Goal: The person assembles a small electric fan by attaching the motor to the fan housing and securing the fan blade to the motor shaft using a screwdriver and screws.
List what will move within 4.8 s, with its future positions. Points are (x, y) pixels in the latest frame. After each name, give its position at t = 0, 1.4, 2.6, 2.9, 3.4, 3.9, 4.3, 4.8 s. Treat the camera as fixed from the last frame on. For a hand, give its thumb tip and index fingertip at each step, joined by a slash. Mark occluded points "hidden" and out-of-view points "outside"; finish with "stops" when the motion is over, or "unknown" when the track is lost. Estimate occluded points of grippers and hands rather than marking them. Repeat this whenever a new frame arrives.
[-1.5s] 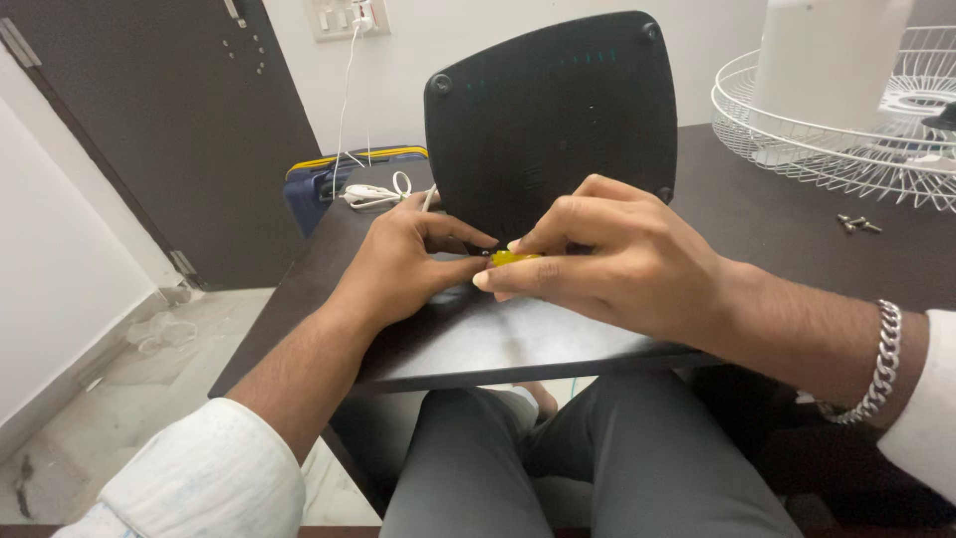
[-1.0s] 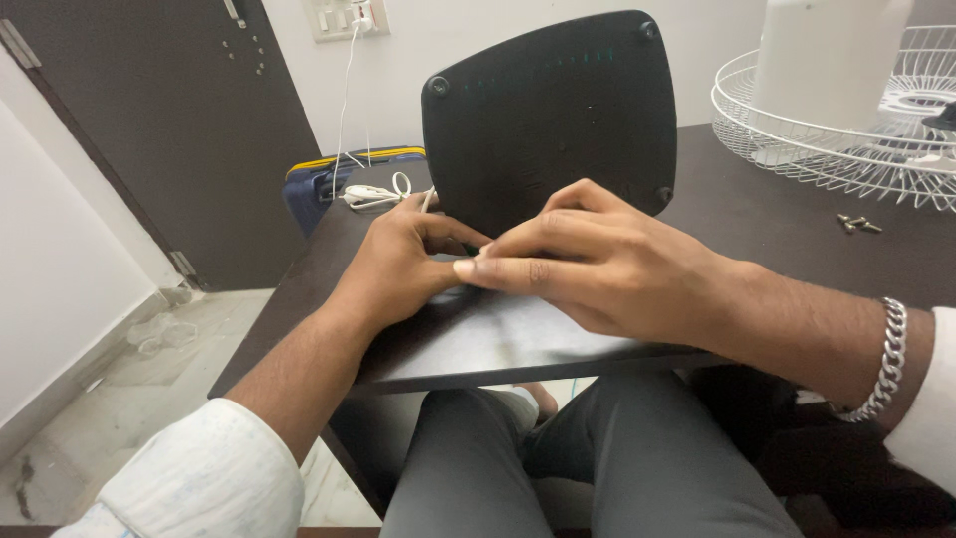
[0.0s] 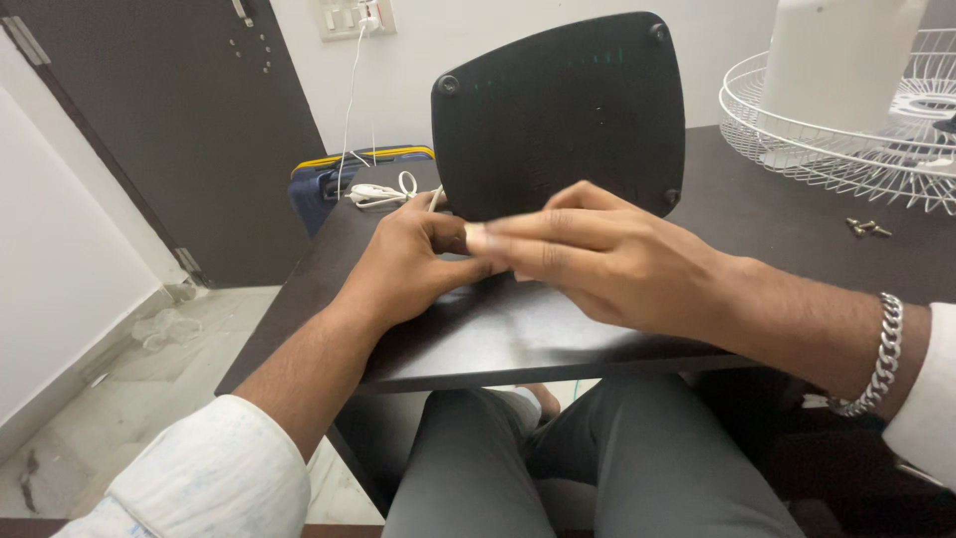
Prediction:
yellow-handled screwdriver: hidden (508, 252) (504, 260) (520, 255) (508, 270) (509, 278) (510, 284) (511, 291)
left hand: (496, 267)/(479, 249) (494, 268)/(489, 242) (493, 270)/(496, 236) (490, 268)/(491, 236) (488, 273)/(489, 241) stops
right hand: (523, 270)/(474, 249) (505, 290)/(485, 273) (509, 302)/(489, 290) (519, 289)/(479, 269) (510, 304)/(507, 271) (514, 303)/(490, 278) (540, 270)/(484, 268) (513, 299)/(495, 284)

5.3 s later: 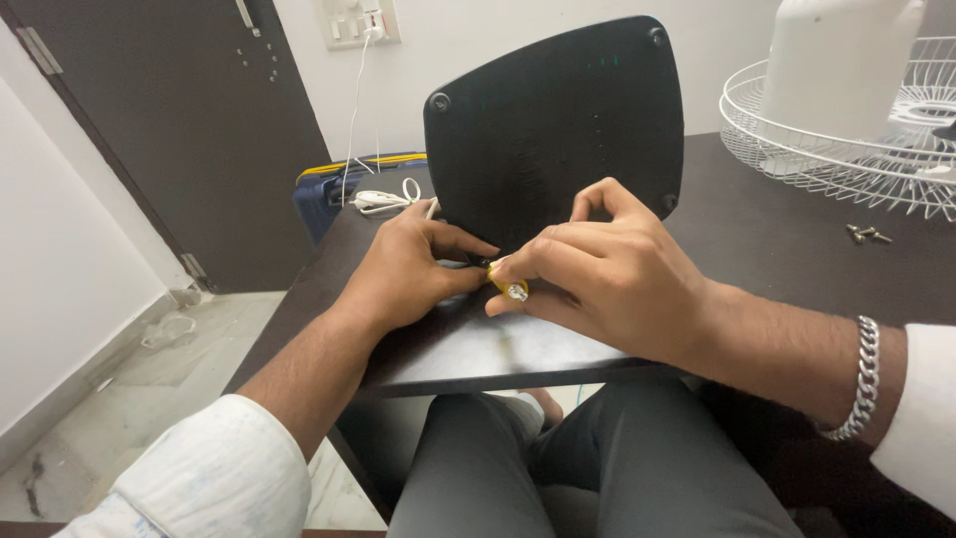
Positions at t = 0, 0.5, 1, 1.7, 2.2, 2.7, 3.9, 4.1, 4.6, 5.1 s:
yellow-handled screwdriver: (506, 282) (511, 271) (609, 228) (700, 187) (703, 223) (683, 217) (748, 199) (749, 197) (753, 166) (714, 114)
turquoise fan base with neck: (554, 143) (553, 142) (563, 144) (537, 175) (532, 187) (493, 215) (335, 254) (341, 256) (336, 259) (339, 264)
left hand: (488, 277)/(487, 247) (489, 280)/(490, 247) (445, 195)/(401, 141) (474, 172)/(437, 89) (442, 205)/(425, 105) (393, 234)/(386, 132) (265, 164)/(318, 128) (224, 170)/(291, 130) (230, 173)/(283, 130) (229, 204)/(275, 143)
right hand: (502, 313)/(512, 279) (498, 305)/(524, 270) outside/(717, 2) (653, 135)/(646, 169) (639, 186)/(651, 214) (641, 175)/(628, 209) (742, 221)/(753, 235) (732, 224)/(748, 229) (699, 180)/(741, 189) (650, 185)/(696, 78)

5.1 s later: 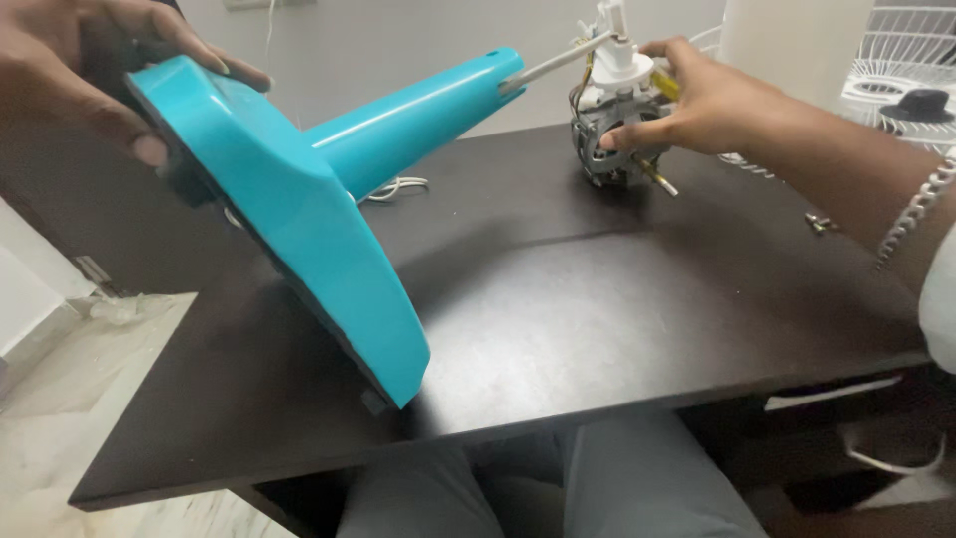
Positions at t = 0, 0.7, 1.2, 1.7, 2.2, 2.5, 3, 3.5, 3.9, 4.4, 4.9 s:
yellow-handled screwdriver: (666, 85) hidden hidden hidden hidden hidden hidden (620, 71) (615, 123) (753, 143) (757, 244)
turquoise fan base with neck: (291, 221) (256, 218) (185, 233) (153, 235) (210, 209) (240, 214) (184, 222) (180, 213) (180, 213) (174, 206) (186, 190)
fan motor with white bracket: (620, 134) (606, 142) (590, 166) (590, 182) (619, 210) (631, 222) (649, 212) (669, 199) stops
left hand: (157, 152)/(214, 86) (190, 158)/(243, 96) (203, 148)/(244, 91) (217, 129)/(254, 82) (226, 105)/(258, 66) (208, 33)/(234, 45) (195, 177)/(230, 113) (283, 134)/(277, 49) (550, 216)/(522, 134) (541, 248)/(505, 204) (512, 259)/(498, 197)
right hand: (609, 151)/(649, 52) (592, 117)/(618, 65) (562, 176)/(568, 108) (572, 192)/(568, 143) (592, 235)/(594, 174) (592, 250)/(572, 164) (606, 242)/(588, 147) (575, 124)/(586, 75) (603, 143)/(606, 123) (718, 163)/(713, 146) (746, 266)/(760, 240)

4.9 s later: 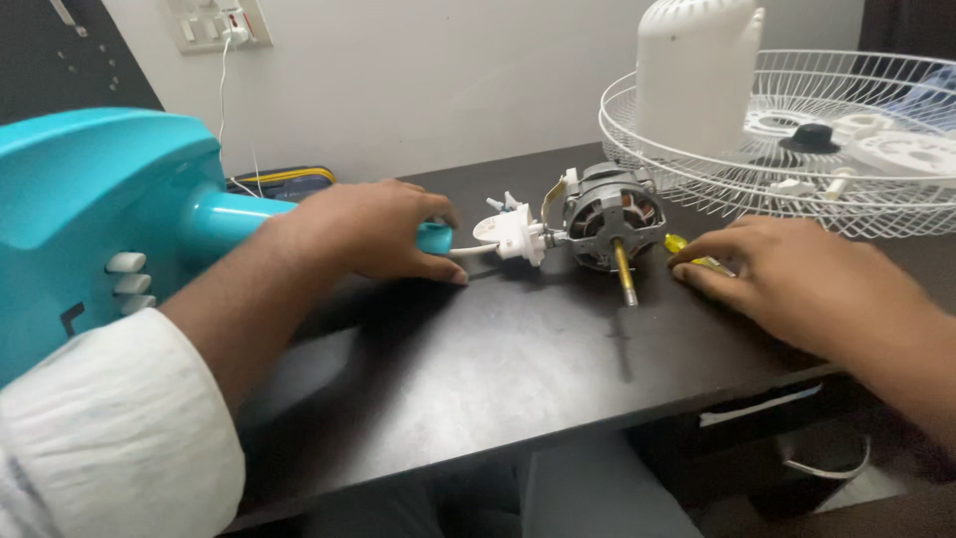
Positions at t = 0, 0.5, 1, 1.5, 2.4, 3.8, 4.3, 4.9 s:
turquoise fan base with neck: (97, 239) (104, 239) (88, 222) (91, 212) (110, 217) (115, 259) (135, 261) (135, 261)
fan motor with white bracket: (612, 217) (612, 217) (602, 238) (593, 242) (602, 237) (618, 230) stops
left hand: (462, 285)/(448, 222) (425, 273)/(397, 214) (432, 264)/(408, 195) (436, 251)/(421, 166) (441, 227)/(410, 153) (440, 304)/(430, 234) (551, 293)/(532, 165) (546, 292)/(516, 228)
right hand: (689, 279)/(701, 252) (566, 222)/(582, 160) (513, 278)/(493, 224) (462, 217)/(458, 196) (492, 200)/(472, 181) (694, 222)/(707, 199) (703, 239)/(742, 212) (676, 269)/(692, 232)

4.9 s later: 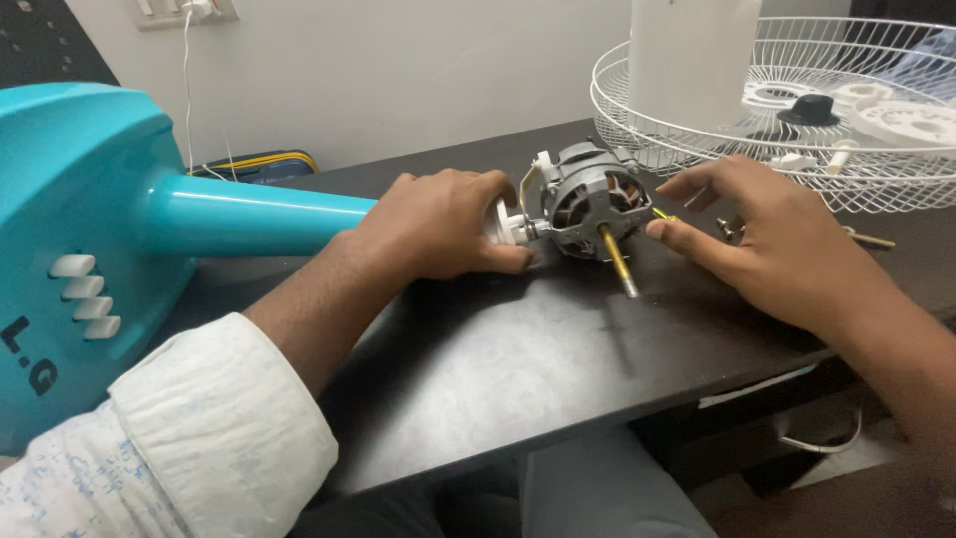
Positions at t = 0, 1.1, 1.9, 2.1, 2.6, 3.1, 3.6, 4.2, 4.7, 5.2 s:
yellow-handled screwdriver: (665, 218) (688, 223) (681, 225) (683, 226) (682, 229) (680, 231) (680, 232) (682, 232) (686, 233) (693, 233)
fan motor with white bracket: (593, 202) (555, 197) stops
left hand: (528, 265)/(495, 203) (407, 137)/(383, 144) (410, 187)/(392, 192) (407, 186)/(391, 188) (408, 185)/(396, 187) (405, 175)/(399, 163) (402, 177)/(399, 167) (407, 180)/(402, 169) (453, 175)/(447, 171) (519, 246)/(478, 174)
right hand: (656, 236)/(671, 200) (655, 239)/(671, 228) (645, 240)/(660, 227) (649, 235)/(663, 219) (646, 242)/(659, 231) (652, 243)/(665, 227) (652, 246)/(665, 231) (647, 245)/(665, 231) (647, 245)/(665, 231) (647, 247)/(667, 240)

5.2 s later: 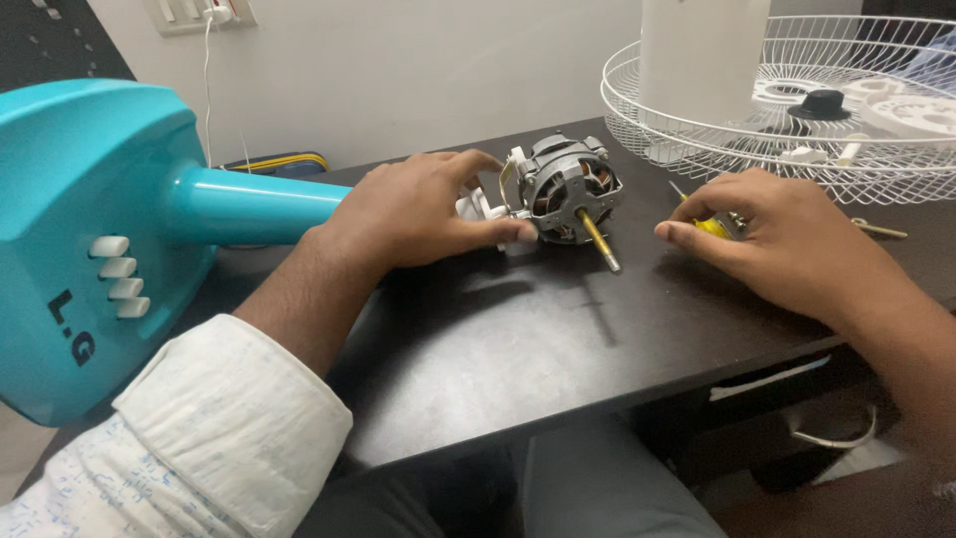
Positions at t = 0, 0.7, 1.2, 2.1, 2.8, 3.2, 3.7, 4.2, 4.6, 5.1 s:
fan motor with white bracket: (568, 190) (564, 179) (560, 185) (567, 183) (567, 183) (567, 183) (567, 183) (560, 170) (563, 165) (539, 172)
round white slotted motor cover: (914, 114) (914, 114) (914, 114) (914, 114) (919, 101) (891, 96) (747, 68) (616, 250) (612, 255) (613, 219)
left hand: (528, 237)/(486, 164) (520, 222)/(485, 172) (508, 242)/(481, 170) (492, 116)/(472, 139) (488, 107)/(463, 150) (484, 106)/(476, 133) (539, 211)/(523, 141) (512, 252)/(503, 139) (528, 237)/(497, 143) (520, 238)/(498, 143)
right hand: (658, 239)/(679, 232) (650, 249)/(659, 237) (646, 263)/(645, 245) (817, 73)/(857, 30) (926, 122)/(925, 87) unknown

